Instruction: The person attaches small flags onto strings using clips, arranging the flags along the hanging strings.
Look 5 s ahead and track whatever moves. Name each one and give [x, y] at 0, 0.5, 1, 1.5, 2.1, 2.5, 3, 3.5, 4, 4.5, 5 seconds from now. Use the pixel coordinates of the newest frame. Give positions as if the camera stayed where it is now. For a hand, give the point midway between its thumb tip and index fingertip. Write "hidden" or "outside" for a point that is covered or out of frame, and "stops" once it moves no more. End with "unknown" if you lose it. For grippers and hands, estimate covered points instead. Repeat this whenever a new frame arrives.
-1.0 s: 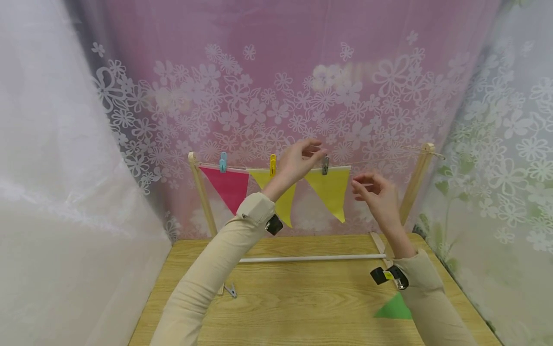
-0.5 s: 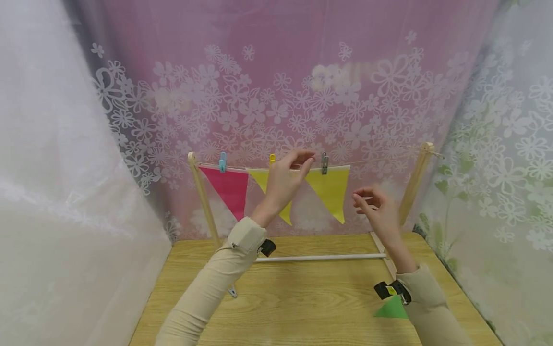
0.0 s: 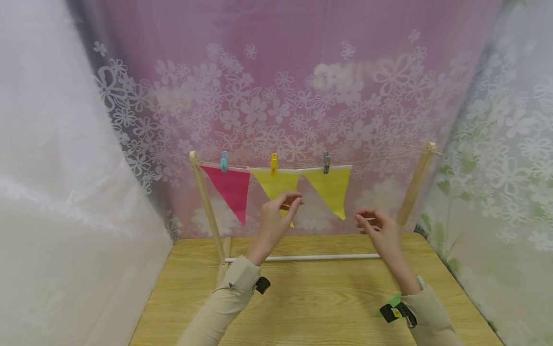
green triangular flag: [397, 302] [397, 302] [397, 302] [397, 302] [397, 302] [405, 292] [402, 295] [397, 301] [386, 306] [367, 298] [363, 296]
left hand: [307, 198] [283, 226] [254, 244] [238, 266] [238, 280] [240, 284] [243, 285] stops
right hand: [361, 215] [364, 233] [372, 250] [387, 260] [403, 283] [403, 296] [403, 302] [395, 307] [382, 310] [367, 306] [397, 303]

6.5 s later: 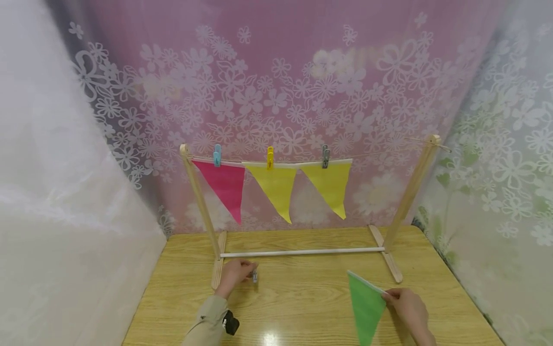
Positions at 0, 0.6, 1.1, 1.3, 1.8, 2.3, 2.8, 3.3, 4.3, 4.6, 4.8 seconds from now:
green triangular flag: [365, 304] [363, 293] [368, 281] [370, 277] [374, 269] [379, 262] [386, 249] [395, 231] [402, 186] [398, 182] [399, 180]
gray clothespin: [255, 276] [267, 268] [283, 265] [289, 263] [304, 256] [325, 249] [341, 231] [356, 207] [380, 148] [384, 141] [380, 138]
left hand: [262, 264] [274, 257] [288, 255] [294, 254] [308, 246] [330, 237] [345, 219] [360, 195] [383, 135] [386, 130] [384, 128]
right hand: [387, 293] [384, 276] [387, 265] [390, 261] [397, 255] [404, 247] [411, 235] [423, 216] [422, 161] [418, 156] [420, 154]

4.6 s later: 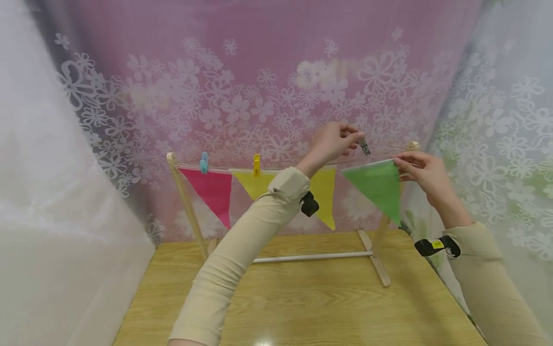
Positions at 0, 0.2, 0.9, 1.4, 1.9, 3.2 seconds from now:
gray clothespin: [365, 146] [362, 144] [365, 145] [367, 153] [368, 157] [367, 159]
left hand: [367, 135] [365, 134] [371, 137] [375, 144] [375, 149] [375, 152]

